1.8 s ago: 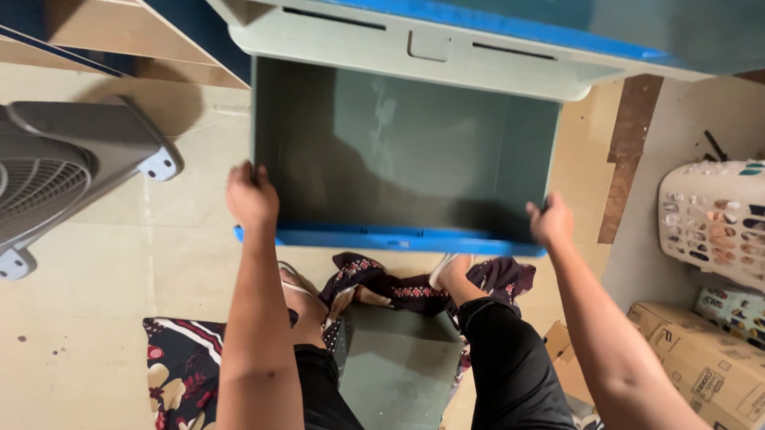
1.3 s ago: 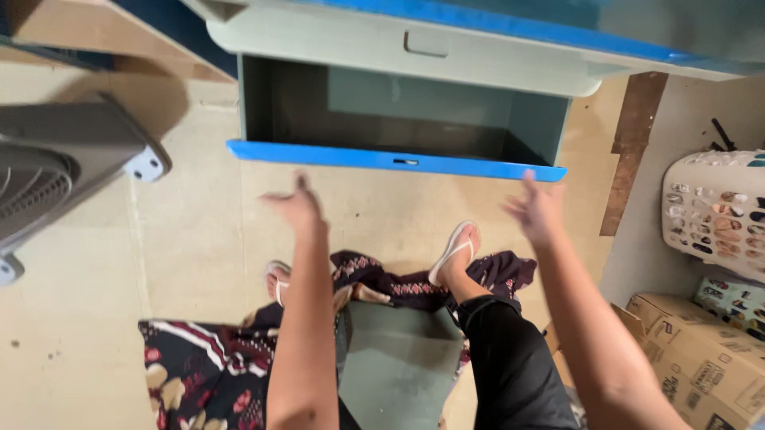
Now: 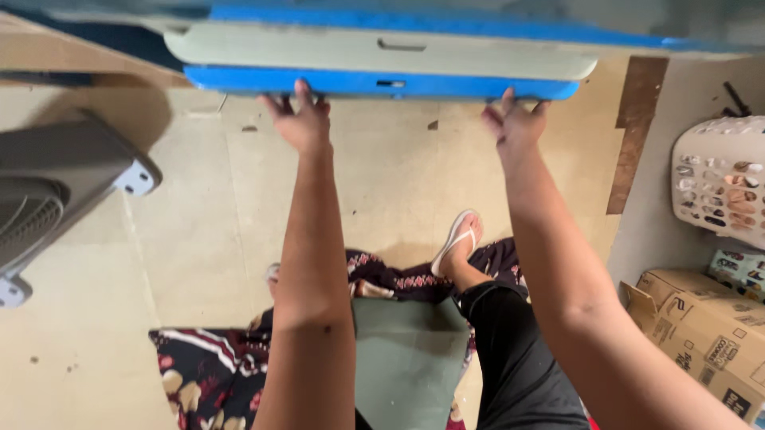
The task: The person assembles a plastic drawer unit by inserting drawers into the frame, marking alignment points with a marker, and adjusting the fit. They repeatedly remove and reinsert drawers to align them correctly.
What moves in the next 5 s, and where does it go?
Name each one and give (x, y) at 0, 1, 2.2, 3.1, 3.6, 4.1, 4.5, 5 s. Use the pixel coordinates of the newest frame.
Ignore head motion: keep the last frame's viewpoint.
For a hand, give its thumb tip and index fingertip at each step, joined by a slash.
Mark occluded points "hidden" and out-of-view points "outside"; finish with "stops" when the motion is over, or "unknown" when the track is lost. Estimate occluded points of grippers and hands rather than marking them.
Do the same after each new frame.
white marker with blue end: hidden hidden hidden outside (469, 263) (534, 284) (553, 206) (588, 64)
left hand: (299, 82)/(258, 91) (334, 74)/(262, 86) unknown
right hand: (505, 90)/(542, 86) (449, 82)/(493, 88) (361, 311)/(374, 265) outside (409, 234)/(422, 256) (560, 253)/(538, 232) (612, 274)/(709, 248) (564, 124)/(621, 115)

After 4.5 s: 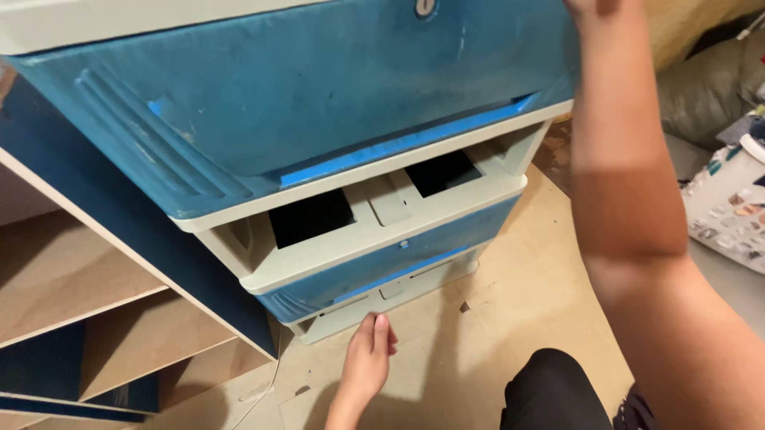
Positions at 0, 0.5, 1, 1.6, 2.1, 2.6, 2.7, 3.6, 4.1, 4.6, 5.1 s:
white marker with blue end: (532, 198) (472, 127) (429, 259) (438, 295) (426, 292) (422, 279) stops
black marker cap: hidden hidden hidden (387, 357) (357, 279) (355, 268) stops
left hand: (380, 317)/(388, 334) (380, 316)/(390, 332) (385, 337)/(394, 353) (396, 349)/(396, 355) (375, 279)/(357, 272) (378, 261)/(354, 258) stops
right hand: (500, 92)/(526, 63) (444, 96)/(464, 82) (415, 250)/(428, 227) (423, 282)/(434, 262) (407, 283)/(414, 277) (403, 261)/(409, 259) (400, 261)/(407, 257) stops

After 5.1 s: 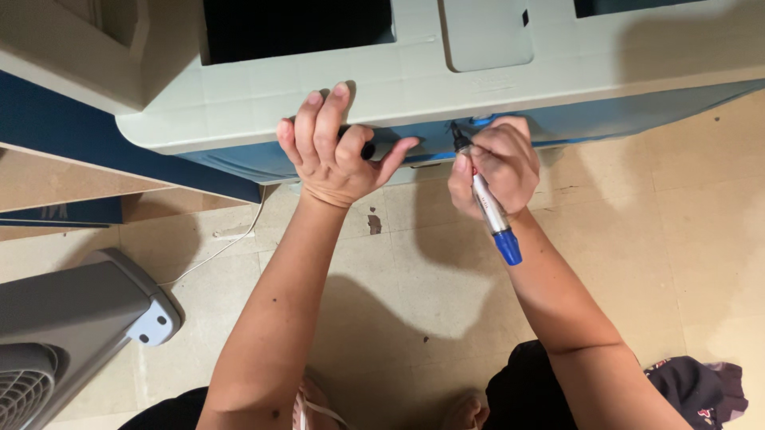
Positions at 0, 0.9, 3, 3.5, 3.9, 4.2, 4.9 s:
white marker with blue end: (486, 197) (527, 302) hidden hidden hidden hidden hidden
black marker cap: (365, 148) (429, 314) hidden hidden hidden hidden hidden
left hand: (415, 134)/(363, 125) (433, 326)/(439, 299) unknown
right hand: (459, 150)/(477, 159) (511, 280)/(512, 300) unknown

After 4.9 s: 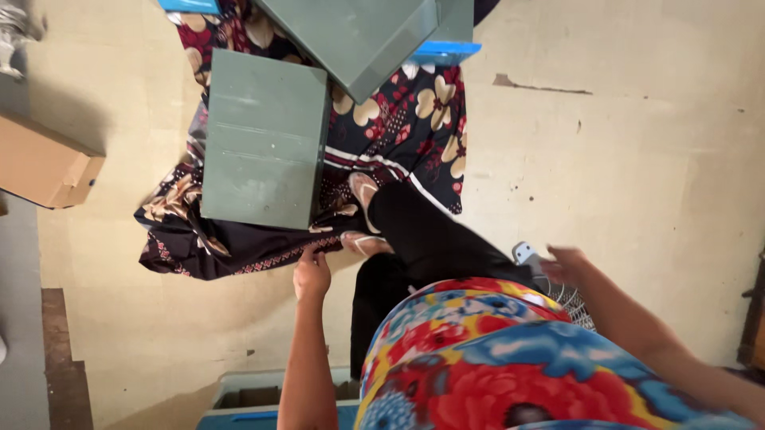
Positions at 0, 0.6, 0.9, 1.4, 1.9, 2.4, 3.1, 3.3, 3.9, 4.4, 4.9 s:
large gray-green drawer with blue front: (445, 30) (445, 30) (445, 30) outside outside outside (576, 5) (560, 14) (461, 61) (430, 106) (416, 89)
small gray-green drawer: (353, 33) (353, 33) (353, 33) (384, 16) outside outside outside stops
left hand: (322, 256)/(317, 248) (345, 265)/(340, 267) (405, 122)/(414, 120) (373, 64)/(378, 53) (312, 10)/(319, 3) (389, 61)/(390, 60) (420, 182)/(422, 182) (405, 183)/(418, 180) (415, 55)/(401, 56) outside/(457, 9) (383, 60)/(347, 76)
right hand: (547, 244)/(544, 251) (495, 91)/(491, 91) (486, 75)/(489, 64) (466, 54)/(479, 43) outside outside outside outside outside (511, 105)/(523, 43) (476, 13)/outside

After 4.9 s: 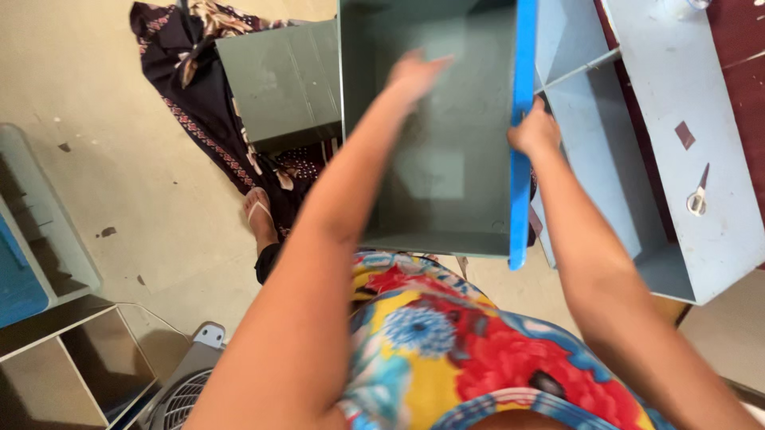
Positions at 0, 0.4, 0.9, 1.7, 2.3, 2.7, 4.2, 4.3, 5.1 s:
large gray-green drawer with blue front: (436, 125) (444, 163) (437, 126) (186, 130) outside outside outside outside outside
left hand: (449, 58)/(420, 51) (366, 216)/(355, 210) (320, 208)/(284, 215) (169, 329)/(165, 327) outside outside outside outside outside
right hand: (514, 125)/(542, 89) (510, 137)/(521, 136) (497, 106)/(516, 77) (215, 91)/(229, 81) outside outside outside unknown

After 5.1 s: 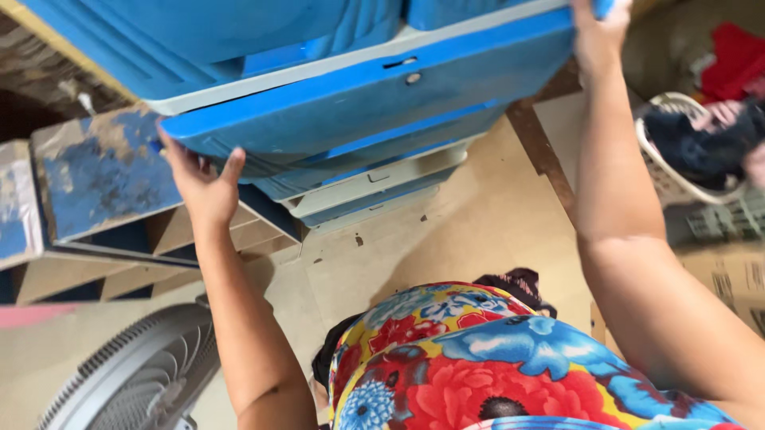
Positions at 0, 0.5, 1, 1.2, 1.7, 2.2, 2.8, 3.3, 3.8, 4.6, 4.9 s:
large gray-green drawer with blue front: (388, 96) (406, 85) (427, 150) (442, 177) (438, 266) (417, 251) (407, 218) (393, 188) (386, 179) (384, 170) (382, 172)
left hand: (243, 155)/(166, 122) (225, 136)/(174, 116) (232, 243)/(235, 240) (247, 308)/(248, 292) (296, 365)/(289, 369) (309, 304)/(300, 300) (315, 279)/(307, 286) (303, 224)/(281, 236) (326, 204)/(301, 212) (341, 183)/(303, 207) (314, 197)/(283, 212)
right hand: outside outside (629, 132)/(629, 126) (649, 173)/(636, 158) (610, 251)/(630, 252) (533, 227)/(550, 228) (510, 212)/(527, 219) (497, 143)/(511, 143) (481, 144)/(481, 134) (455, 146)/(474, 131) (459, 147)/(477, 128)

